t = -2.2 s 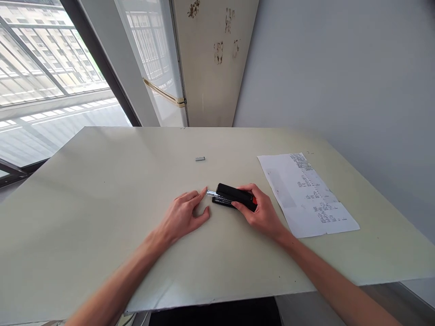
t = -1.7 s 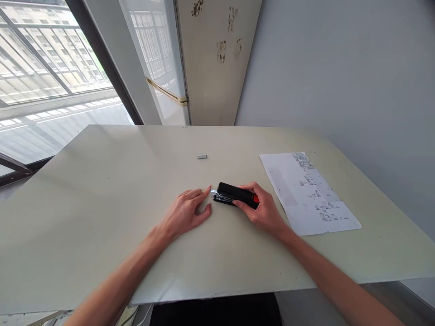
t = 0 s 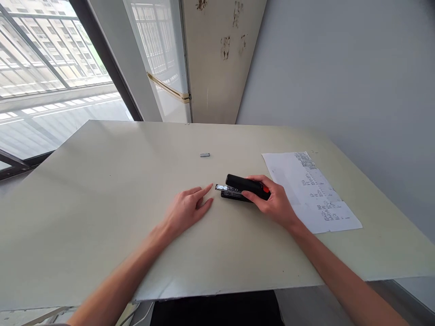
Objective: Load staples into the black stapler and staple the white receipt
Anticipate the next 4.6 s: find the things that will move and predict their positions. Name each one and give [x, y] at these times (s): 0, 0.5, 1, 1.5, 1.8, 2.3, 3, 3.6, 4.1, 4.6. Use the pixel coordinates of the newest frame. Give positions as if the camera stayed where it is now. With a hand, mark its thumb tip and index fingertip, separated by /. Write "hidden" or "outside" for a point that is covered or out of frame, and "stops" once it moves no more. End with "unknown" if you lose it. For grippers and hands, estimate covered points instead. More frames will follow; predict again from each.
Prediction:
black stapler: [245, 188] [240, 191] [243, 195] [244, 194] [239, 198] [239, 196] [239, 198] [240, 199] [241, 200] [244, 199]
left hand: [211, 199]/[213, 186] [215, 197]/[215, 189] [212, 194]/[213, 191] [211, 194]/[213, 191] [216, 199]/[218, 195] [223, 210]/[217, 189] [226, 212]/[221, 195] [226, 211]/[222, 197] [225, 211]/[222, 196] [222, 209]/[220, 192]
right hand: [244, 193]/[245, 183] [239, 196]/[241, 186] [243, 200]/[244, 189] [243, 199]/[245, 190] [239, 203]/[241, 193] [238, 203]/[241, 193] [238, 204]/[241, 195] [238, 206]/[242, 195] [238, 206]/[241, 195] [264, 188]/[252, 185]

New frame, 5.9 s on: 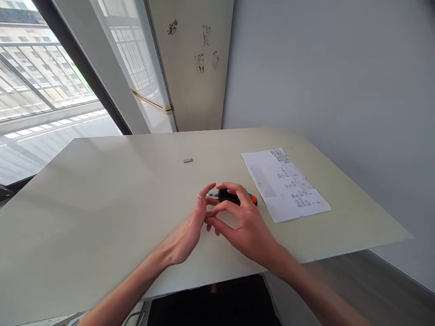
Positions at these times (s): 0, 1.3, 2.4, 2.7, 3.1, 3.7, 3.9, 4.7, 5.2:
black stapler: [235, 197] [233, 204] [230, 208] [230, 208] [231, 208] [233, 209] [236, 211] [239, 213] [272, 188]
left hand: [195, 198]/[215, 185] [201, 221]/[199, 219] [222, 214]/[214, 205] [222, 216]/[215, 206] [223, 217]/[215, 206] [214, 229]/[210, 212] [212, 237]/[210, 221] [198, 219]/[197, 212] [278, 251]/[278, 218]
right hand: [212, 218]/[212, 219] [237, 182]/[231, 193] [236, 185]/[231, 197] [236, 186]/[232, 196] [235, 187]/[234, 193] [241, 186]/[238, 197] [242, 202]/[239, 198] [250, 221]/[247, 212] [277, 195]/[276, 194]

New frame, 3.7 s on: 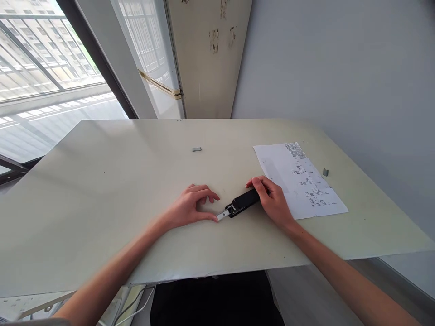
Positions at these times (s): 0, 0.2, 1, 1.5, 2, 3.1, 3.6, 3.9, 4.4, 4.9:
black stapler: [243, 202] [247, 205] [249, 207] [289, 184] [302, 177] [201, 139] stops
white paper receipt: [297, 180] [297, 180] [297, 180] [301, 174] [264, 189] [165, 212] [166, 209] [165, 209] [169, 209] [207, 211]
left hand: [222, 220]/[218, 203] [220, 228]/[219, 212] [206, 210]/[205, 202] [289, 248]/[290, 214] [240, 235]/[249, 206] [133, 239]/[135, 213] [142, 197]/[139, 182] [143, 186]/[137, 174] [147, 190]/[145, 175] [187, 190]/[183, 173]
right hand: [254, 179]/[249, 190] [254, 196]/[250, 191] [261, 216]/[258, 206] [295, 191]/[291, 190] [304, 182]/[303, 182] [217, 149]/[218, 137] [240, 164]/[238, 160] [241, 164]/[238, 161] stops

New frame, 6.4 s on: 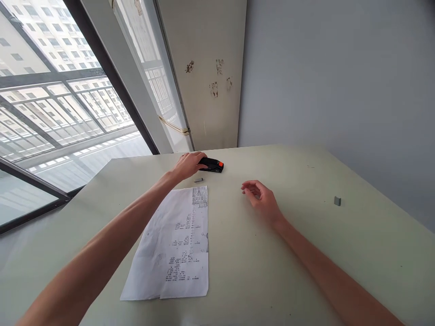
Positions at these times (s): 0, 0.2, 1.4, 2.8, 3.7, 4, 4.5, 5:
black stapler: [210, 165] [227, 174] [260, 219] stops
left hand: [209, 166]/[207, 162] [223, 176]/[219, 171] [200, 178]/[195, 171] [197, 183]/[197, 177] [199, 185]/[196, 178] [200, 184]/[197, 177] [229, 226]/[225, 225] [239, 222]/[236, 220]
right hand: [246, 188]/[244, 188] [256, 180]/[254, 180] [264, 191]/[262, 200] [263, 192]/[261, 200] [279, 200]/[274, 203] [280, 209]/[273, 210] [271, 221]/[268, 212] [270, 223]/[269, 217]

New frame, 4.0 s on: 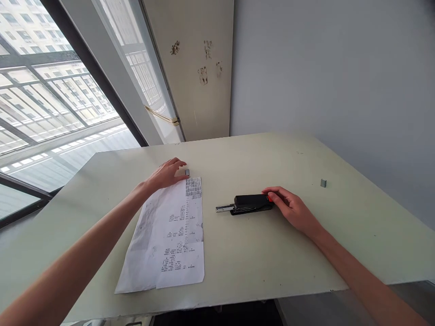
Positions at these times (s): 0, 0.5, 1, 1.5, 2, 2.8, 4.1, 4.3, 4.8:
left hand: [191, 175]/[188, 168] [221, 213]/[217, 213] [231, 208]/[228, 207] [229, 221]/[229, 215] [242, 224]/[237, 207] [210, 206]/[205, 209] [215, 222]/[213, 220] [201, 206]/[198, 197] [191, 173]/[187, 169]
right hand: [270, 194]/[263, 195] [261, 205]/[259, 198] [260, 207]/[259, 202] [261, 207]/[259, 201] [261, 210]/[259, 206] stops

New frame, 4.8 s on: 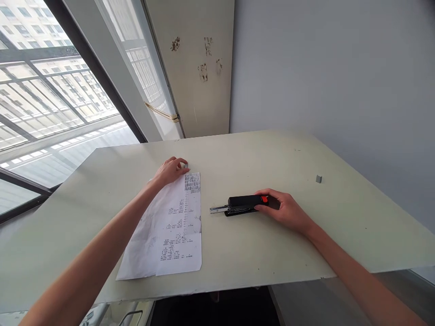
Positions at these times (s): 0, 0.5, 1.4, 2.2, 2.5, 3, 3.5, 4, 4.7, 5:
strip of staples: [184, 168] [190, 173] [206, 191] [210, 201] [217, 208] [222, 210] [220, 210] hidden hidden hidden
left hand: [190, 169]/[186, 165] [191, 167]/[189, 164] [208, 187]/[215, 196] [209, 205]/[215, 198] [215, 210]/[218, 205] [220, 213]/[222, 208] [215, 209]/[215, 210] [220, 216]/[219, 211] [233, 210]/[228, 201] [191, 181]/[187, 177]

